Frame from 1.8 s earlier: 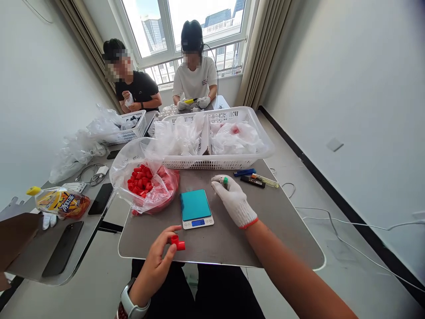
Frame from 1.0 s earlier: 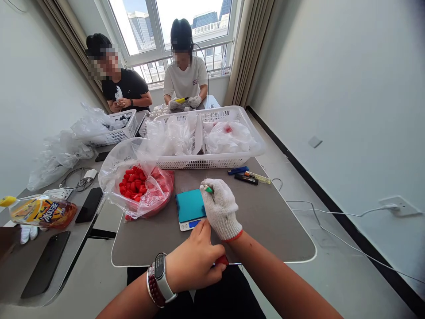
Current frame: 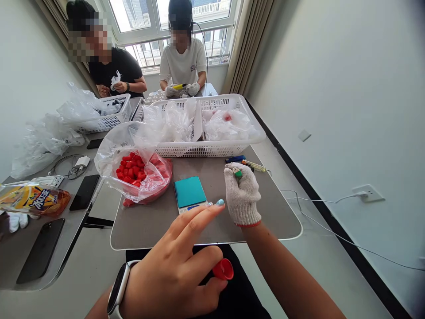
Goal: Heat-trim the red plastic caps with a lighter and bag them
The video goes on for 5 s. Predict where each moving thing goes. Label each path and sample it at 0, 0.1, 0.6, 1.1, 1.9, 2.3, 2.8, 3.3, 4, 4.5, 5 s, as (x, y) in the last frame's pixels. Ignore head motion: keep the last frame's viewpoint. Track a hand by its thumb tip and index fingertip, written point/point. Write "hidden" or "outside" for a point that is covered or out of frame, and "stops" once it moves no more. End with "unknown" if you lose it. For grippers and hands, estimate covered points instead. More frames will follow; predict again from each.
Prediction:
red plastic flip-top cap: (223, 269) (223, 272) hidden hidden hidden (223, 273) (225, 273) (231, 291) (235, 305) (237, 313) (232, 288)
green lighter: (238, 175) (241, 174) (233, 189) (223, 202) (230, 188) (219, 193) (218, 190) (231, 177) (232, 178) (232, 178) (235, 178)
left hand: (216, 269)/(215, 264) (215, 270)/(214, 265) (224, 262)/(219, 245) (222, 256)/(224, 239) (218, 274)/(213, 262) (219, 275)/(217, 264) (219, 271)/(218, 263) (218, 281)/(228, 283) (236, 310)/(231, 292) (237, 312)/(232, 297) (227, 281)/(226, 277)
right hand: (229, 170)/(227, 167) (232, 170)/(230, 167) (217, 184)/(214, 178) (214, 191)/(211, 186) (218, 186)/(215, 181) (211, 192)/(207, 188) (211, 189)/(208, 185) (225, 177)/(222, 176) (225, 177)/(223, 177) (225, 177)/(223, 177) (228, 178)/(226, 177)

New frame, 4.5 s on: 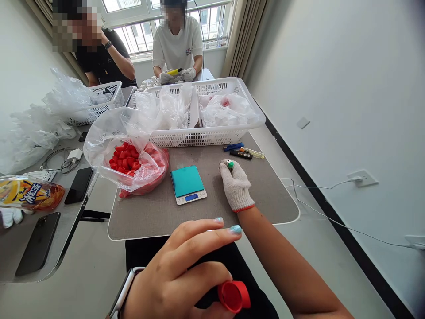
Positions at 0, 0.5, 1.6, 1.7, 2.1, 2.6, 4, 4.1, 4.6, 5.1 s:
red plastic flip-top cap: (234, 296) (229, 271) hidden hidden (250, 280) (239, 271) (243, 300) (244, 301) (236, 285) (238, 287)
green lighter: (229, 165) (233, 165) (269, 192) (265, 201) (306, 200) (260, 226) (269, 211) (262, 212) (224, 205) (235, 183)
left hand: (234, 295)/(229, 281) (224, 266)/(223, 261) (235, 251)/(241, 226) (236, 255)/(239, 234) (244, 282)/(237, 273) (237, 273)/(228, 267) (237, 305)/(240, 291) (237, 306)/(241, 293) (233, 290)/(233, 279) (235, 296)/(230, 273)
right hand: (222, 164)/(220, 165) (225, 165)/(224, 164) (249, 186)/(244, 179) (246, 193)/(242, 185) (285, 188)/(274, 183) (233, 216)/(237, 215) (241, 196)/(248, 205) (236, 198)/(244, 207) (219, 194)/(224, 195) (224, 180)/(230, 187)

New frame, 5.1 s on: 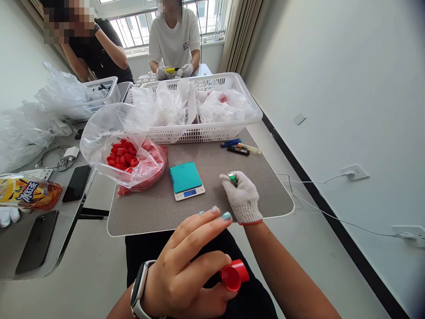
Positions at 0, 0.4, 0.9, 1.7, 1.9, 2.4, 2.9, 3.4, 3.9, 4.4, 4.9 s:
red plastic flip-top cap: (234, 275) (242, 294) (244, 298) (227, 275) (224, 266) (216, 270) (192, 213) (189, 195) (189, 164) (191, 158) (189, 160)
green lighter: (232, 178) (231, 179) (230, 179) (229, 179) (229, 179) (229, 179) (228, 174) (211, 155) (209, 155) (205, 158) (202, 160)
left hand: (232, 283)/(228, 262) (241, 301)/(234, 275) (244, 301)/(236, 286) (227, 282)/(229, 262) (224, 275)/(225, 256) (207, 269)/(212, 257) (187, 216)/(191, 212) (188, 196)/(189, 193) (189, 166)/(189, 164) (190, 159)/(190, 158) (189, 161)/(190, 160)
right hand: (222, 176)/(228, 182) (220, 177)/(226, 182) (220, 177)/(225, 182) (220, 177)/(224, 183) (219, 177)/(223, 183) (219, 177)/(223, 182) (223, 176)/(218, 172) (209, 159)/(204, 158) (209, 141)/(207, 158) (207, 147)/(204, 163) (205, 150)/(205, 166)

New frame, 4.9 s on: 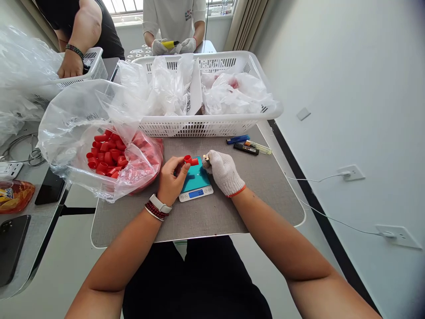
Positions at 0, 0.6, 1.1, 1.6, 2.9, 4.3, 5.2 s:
red plastic flip-top cap: (191, 160) (191, 161) (191, 162) (192, 162) (192, 163) (195, 174) (195, 173)
left hand: (190, 163)/(191, 161) (191, 164)/(190, 162) (190, 164)/(191, 160) (191, 164)/(192, 161) (192, 165)/(192, 162) (194, 170)/(194, 177) (193, 171)/(195, 174)
right hand: (211, 150)/(208, 167) (209, 153)/(208, 169) (208, 154)/(208, 168) (207, 154)/(208, 168) (206, 156)/(205, 171) (205, 160)/(208, 173) (206, 160)/(211, 174)

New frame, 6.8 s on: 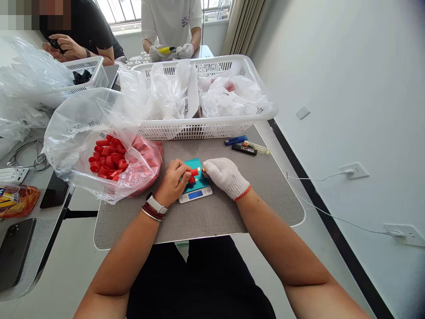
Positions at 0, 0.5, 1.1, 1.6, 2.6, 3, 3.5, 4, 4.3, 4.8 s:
red plastic flip-top cap: (193, 176) (194, 176) (191, 170) (188, 167) (191, 163) (203, 152) (203, 152) (199, 155) (192, 162) (189, 167)
green lighter: (205, 170) (207, 167) (208, 152) (202, 157) stops
left hand: (192, 173)/(193, 177) (193, 174)/(195, 177) (193, 172)/(191, 174) (186, 166)/(189, 172) (187, 168)/(193, 166) (190, 172)/(195, 160) (186, 168)/(180, 163) (179, 165)/(184, 161) (188, 168)/(188, 164) (190, 169)/(188, 169)
right hand: (204, 164)/(211, 176) (208, 158)/(213, 171) (211, 150)/(208, 154) (212, 154)/(208, 149) (195, 167)/(198, 167) (207, 157)/(208, 156) (206, 158)/(208, 156) (204, 160)/(206, 160) (197, 167)/(198, 167) (193, 171)/(191, 172)

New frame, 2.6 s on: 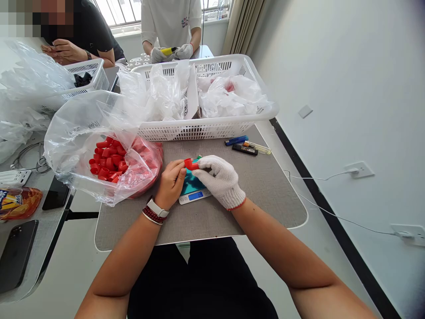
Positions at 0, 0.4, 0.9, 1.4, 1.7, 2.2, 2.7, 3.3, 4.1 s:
red plastic flip-top cap: (191, 164) (203, 153) (203, 153) (199, 156) (192, 164) (188, 168) stops
left hand: (187, 169)/(193, 167) (189, 173)/(195, 161) (186, 169)/(180, 164) (178, 167)/(184, 162) (188, 170)/(188, 165) (190, 171)/(187, 171) (191, 172)/(190, 166) (192, 171)/(192, 165) (188, 168)/(187, 177)
right hand: (195, 169)/(198, 168) (207, 158)/(208, 157) (206, 159)/(208, 157) (204, 161)/(206, 161) (197, 168)/(197, 169) (193, 173)/(191, 173) stops

